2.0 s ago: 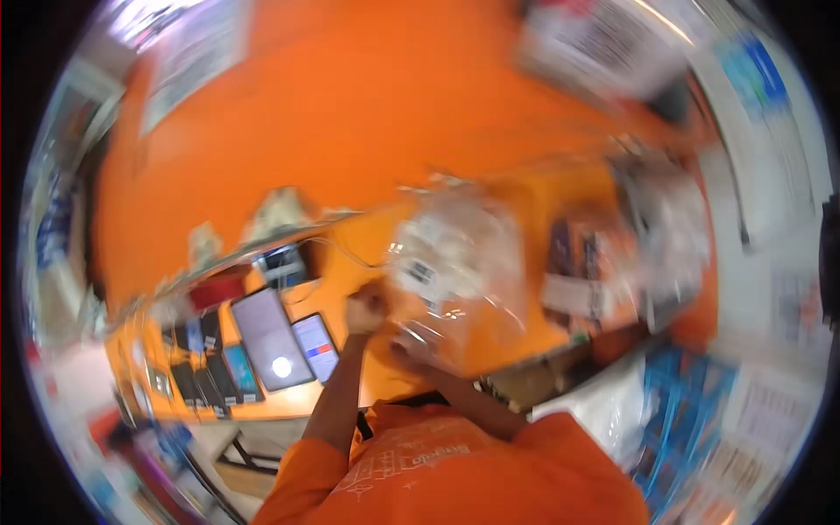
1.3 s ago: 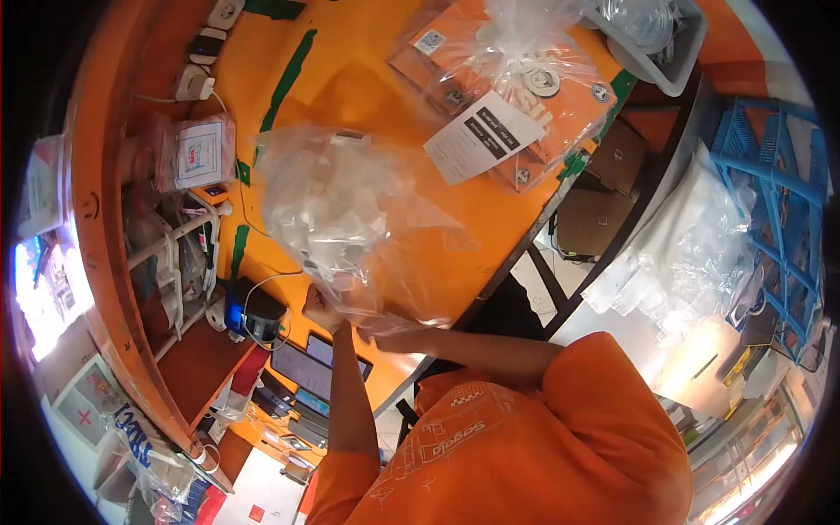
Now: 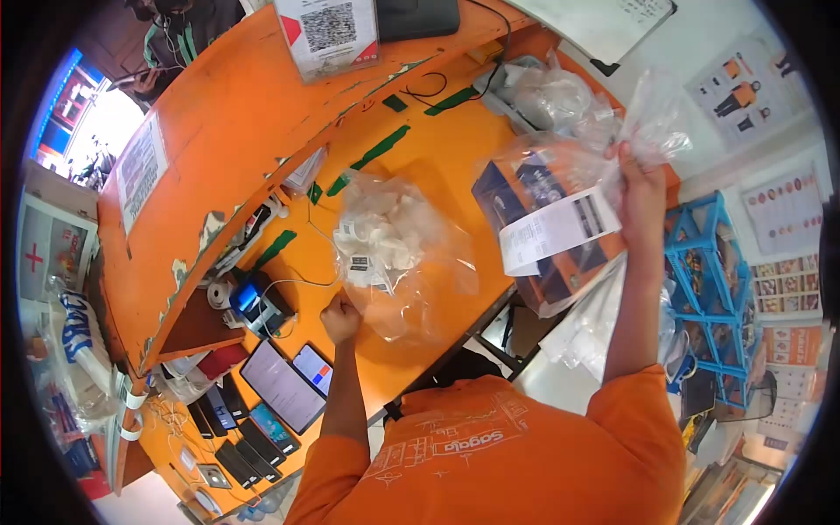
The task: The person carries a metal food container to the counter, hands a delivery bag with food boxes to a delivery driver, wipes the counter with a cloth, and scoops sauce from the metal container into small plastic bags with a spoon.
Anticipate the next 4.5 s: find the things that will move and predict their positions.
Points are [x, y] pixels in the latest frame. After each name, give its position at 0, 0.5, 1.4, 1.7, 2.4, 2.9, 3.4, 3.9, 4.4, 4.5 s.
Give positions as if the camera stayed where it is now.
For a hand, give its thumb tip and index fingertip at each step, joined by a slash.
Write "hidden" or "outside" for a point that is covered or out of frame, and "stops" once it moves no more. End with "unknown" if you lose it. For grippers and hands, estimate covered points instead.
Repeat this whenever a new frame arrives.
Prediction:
clear delivery bag with food boxes: [551, 220] [570, 236] [496, 288] [516, 301] [518, 297] [474, 274] [186, 179] [194, 143] [202, 120] [163, 78]
left hand: [342, 303]/[347, 303] [342, 303]/[344, 306] [524, 520]/[530, 494] outside outside/[464, 521] [405, 456]/[394, 448] [145, 339]/[142, 285] [229, 344]/[246, 341] [363, 343]/[378, 350] [368, 346]/[379, 350]
right hand: [627, 145]/[614, 154] [759, 160]/[725, 160] [778, 301]/[691, 290] [791, 333]/[722, 330] unknown

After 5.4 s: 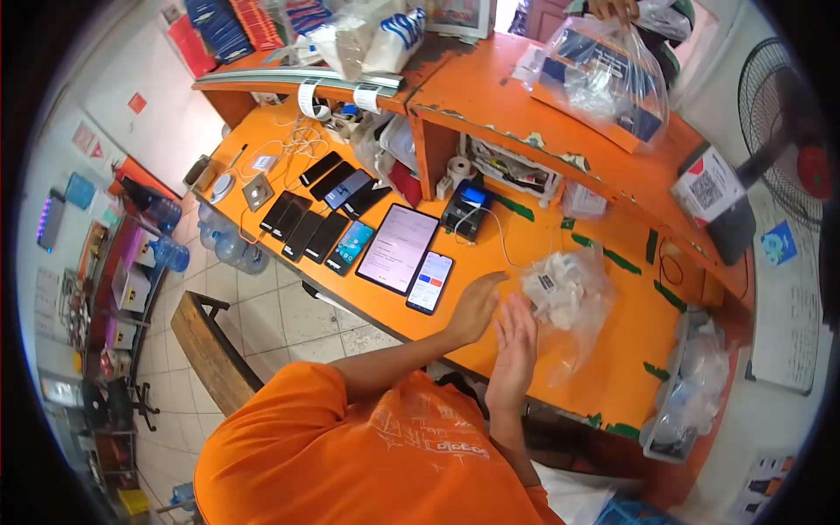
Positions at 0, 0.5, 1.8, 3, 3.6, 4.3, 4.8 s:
white paper order slip: [311, 101] [311, 101] [353, 98] [356, 97] hidden hidden hidden
left hand: [501, 313]/[514, 298] [484, 336]/[501, 304] [334, 102]/[338, 84] [333, 104]/[335, 89] [339, 162]/[342, 156] [427, 284]/[452, 247] [521, 347]/[512, 346]
right hand: [517, 332]/[510, 307] [482, 302]/[468, 294] [476, 307]/[474, 311] [373, 112]/[372, 92] [347, 175]/[346, 167] [464, 256]/[440, 278] [542, 335]/[547, 330]

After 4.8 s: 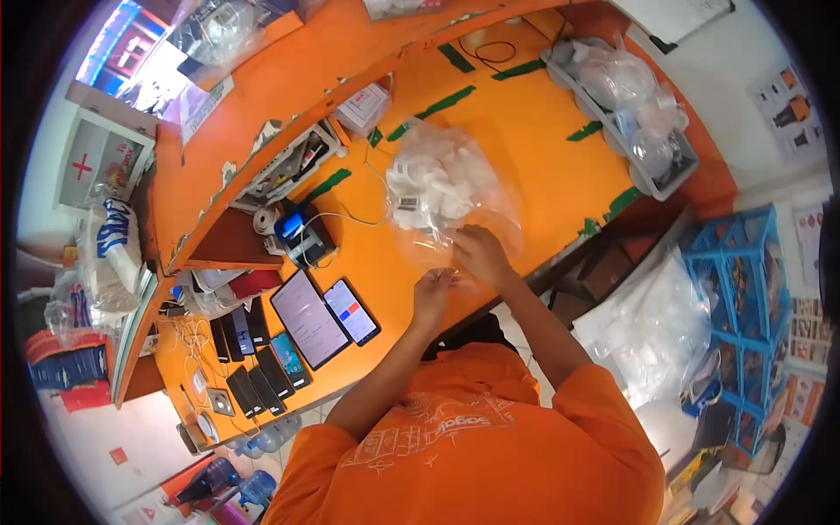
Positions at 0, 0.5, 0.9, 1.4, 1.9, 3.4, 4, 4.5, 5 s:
clear bag of crumpled paper: [444, 194] [436, 180] [394, 186] [377, 189] [457, 167] [478, 184] [464, 192] [457, 217] [448, 222]
left hand: [452, 275]/[450, 279] [391, 259]/[388, 245] [292, 211]/[294, 198] [251, 240]/[248, 231] [391, 290]/[392, 266] [451, 212]/[447, 188] [359, 210]/[369, 204] [383, 224]/[368, 193] [370, 223]/[365, 190]
right hand: [457, 243]/[455, 233] [418, 180]/[408, 165] [444, 222]/[410, 206] [451, 148]/[433, 135] [495, 78]/[477, 53] [492, 204]/[498, 176] [586, 184]/[571, 180] [555, 195]/[544, 201] [528, 181]/[526, 173]

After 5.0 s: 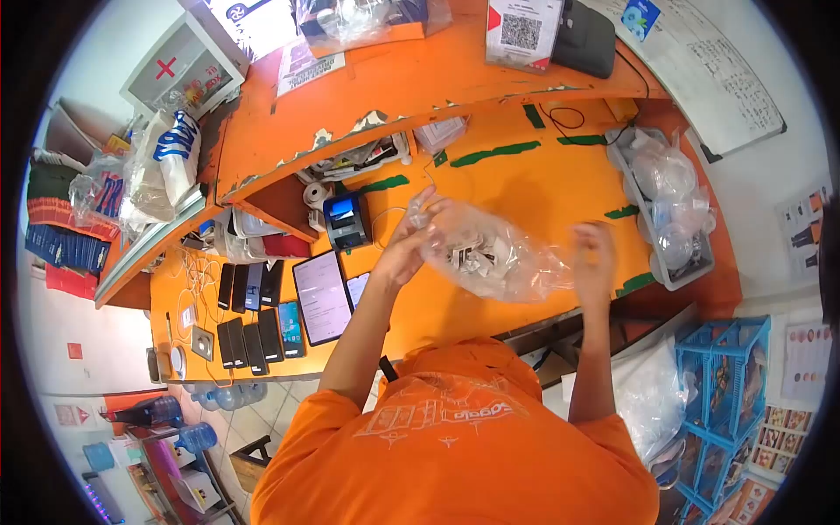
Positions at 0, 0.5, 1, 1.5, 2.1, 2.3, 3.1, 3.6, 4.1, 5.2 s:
clear bag of crumpled paper: [488, 253] [483, 237] [463, 199] [441, 174] [439, 160] stops
pack of small plastic bags: [188, 316] [188, 316] [188, 316] [188, 316] [188, 316] [188, 316] [188, 316] [188, 316] [188, 316] [170, 325]
left hand: [430, 229]/[432, 201] [409, 222]/[404, 188] [367, 190]/[372, 168] [374, 166]/[368, 152] [441, 282]/[438, 263] [447, 309]/[440, 281] [274, 386]/[265, 386] [257, 373]/[241, 363] [238, 373]/[217, 351] [163, 375]/[161, 369]
right hand: [568, 239]/[568, 232] [488, 250]/[488, 237] [508, 198]/[482, 148] [453, 137]/[451, 126] [430, 183]/[443, 148] [475, 251]/[481, 227] [318, 355]/[321, 357] [307, 344]/[312, 338] [304, 347]/[306, 335] [164, 334]/[157, 315]

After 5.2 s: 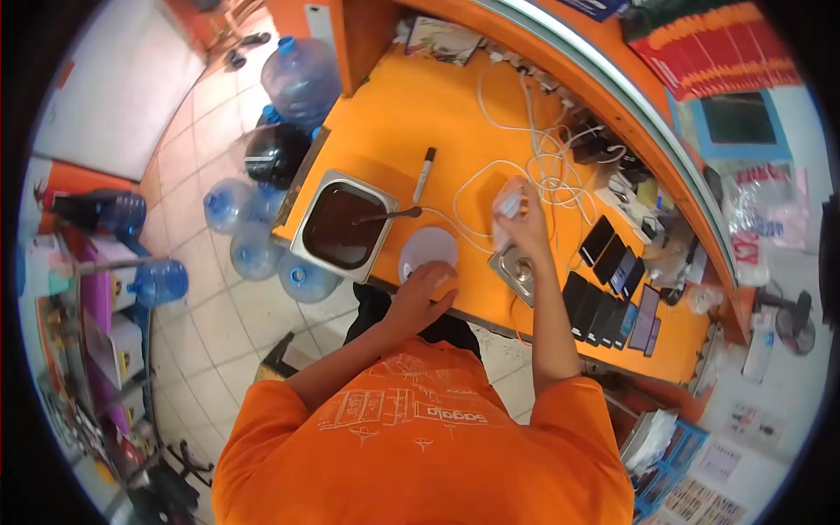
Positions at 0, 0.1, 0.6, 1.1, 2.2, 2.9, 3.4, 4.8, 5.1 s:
pack of small plastic bags: [508, 210] [493, 238] [477, 188] [465, 179] stops
small steel lid with knob: [516, 273] [516, 273] [520, 268] [525, 265] [480, 177] stops
left hand: [454, 295]/[450, 277] [469, 282]/[462, 242] [491, 208]/[490, 179] [502, 286]/[490, 272] [285, 373]/[293, 363] [121, 376]/[125, 358] [194, 400]/[197, 404] [80, 390]/[83, 389] [65, 369]/[69, 371]
right hand: [495, 216]/[516, 180] [489, 248]/[509, 198] [524, 283]/[532, 268] [513, 289]/[540, 247] [279, 262]/[278, 235] [158, 302]/[142, 286] [101, 327]/[105, 324] unknown

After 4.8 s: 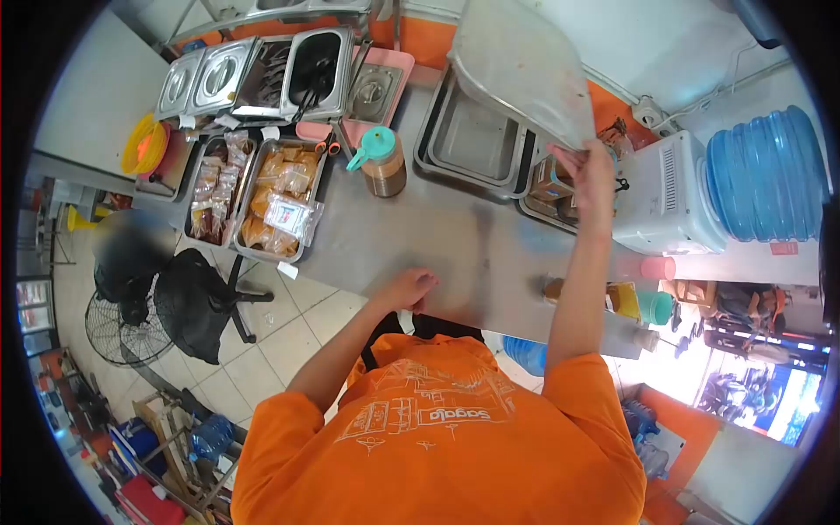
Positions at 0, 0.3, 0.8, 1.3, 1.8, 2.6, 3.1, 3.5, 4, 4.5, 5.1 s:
large translucent plastic lid: [521, 68] [593, 74] [628, 102] [569, 88] [497, 125] [579, 258] hidden hidden hidden hidden hidden
rectangular steel tray: [472, 135] [480, 124] [507, 115] [439, 197] [386, 286] [576, 428] [570, 524] outside outside outside outside
left hand: [434, 282]/[435, 284] [446, 163]/[430, 159] [462, 119]/[455, 128] [306, 261]/[288, 213] [250, 363]/[226, 296] [485, 361]/[528, 344] [551, 485]/[557, 481] [535, 521]/[530, 519] outside [548, 515]/[545, 504] outside
right hand: [586, 136]/[575, 140] [641, 173]/[632, 166] [642, 213]/[634, 193] [604, 181]/[601, 172] [522, 178]/[521, 185] [576, 417]/[589, 410] outside outside outside outside outside

